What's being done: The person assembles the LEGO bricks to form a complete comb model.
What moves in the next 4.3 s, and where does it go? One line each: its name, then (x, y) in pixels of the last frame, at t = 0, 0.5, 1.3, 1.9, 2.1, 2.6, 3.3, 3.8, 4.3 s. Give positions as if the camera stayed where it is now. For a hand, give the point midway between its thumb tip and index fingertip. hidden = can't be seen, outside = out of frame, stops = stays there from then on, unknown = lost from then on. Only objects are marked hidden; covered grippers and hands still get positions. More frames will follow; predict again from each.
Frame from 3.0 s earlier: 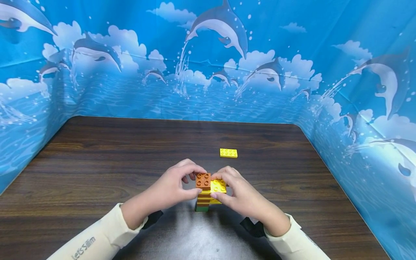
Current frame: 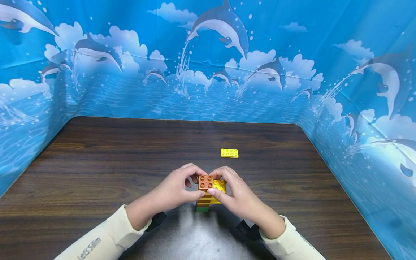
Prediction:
right hand: (203, 184) (203, 184) (216, 162) (219, 151) (219, 150) (222, 151) (225, 153) (225, 151) (222, 147)

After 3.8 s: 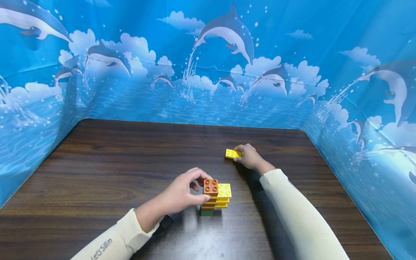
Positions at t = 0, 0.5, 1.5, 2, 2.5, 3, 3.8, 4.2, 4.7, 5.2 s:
flat yellow LEGO plate: (234, 154) (232, 150) (231, 161) (229, 169) (224, 176) (221, 181) (218, 181) (219, 182) stops
right hand: (229, 155) (227, 151) (227, 163) (224, 172) (218, 178) (215, 184) stops

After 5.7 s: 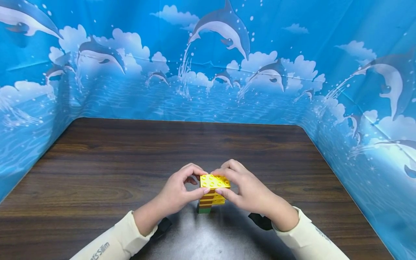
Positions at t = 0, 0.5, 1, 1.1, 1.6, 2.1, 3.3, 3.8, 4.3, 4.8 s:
flat yellow LEGO plate: (215, 181) (215, 182) (215, 181) (215, 181) (215, 181) (215, 181) (214, 168) (212, 152) (209, 146) (209, 147)
green, orange and yellow LEGO comb assembly: (210, 198) (210, 198) (210, 198) (210, 198) (210, 197) (210, 198) (209, 190) (208, 180) (207, 173) (206, 173)
left hand: (204, 183) (204, 183) (203, 182) (202, 182) (199, 187) (197, 194) (198, 188) (195, 175) (194, 169) (194, 168)
right hand: (209, 184) (209, 184) (211, 181) (212, 181) (215, 186) (217, 192) (213, 188) (214, 178) (213, 171) (212, 170)

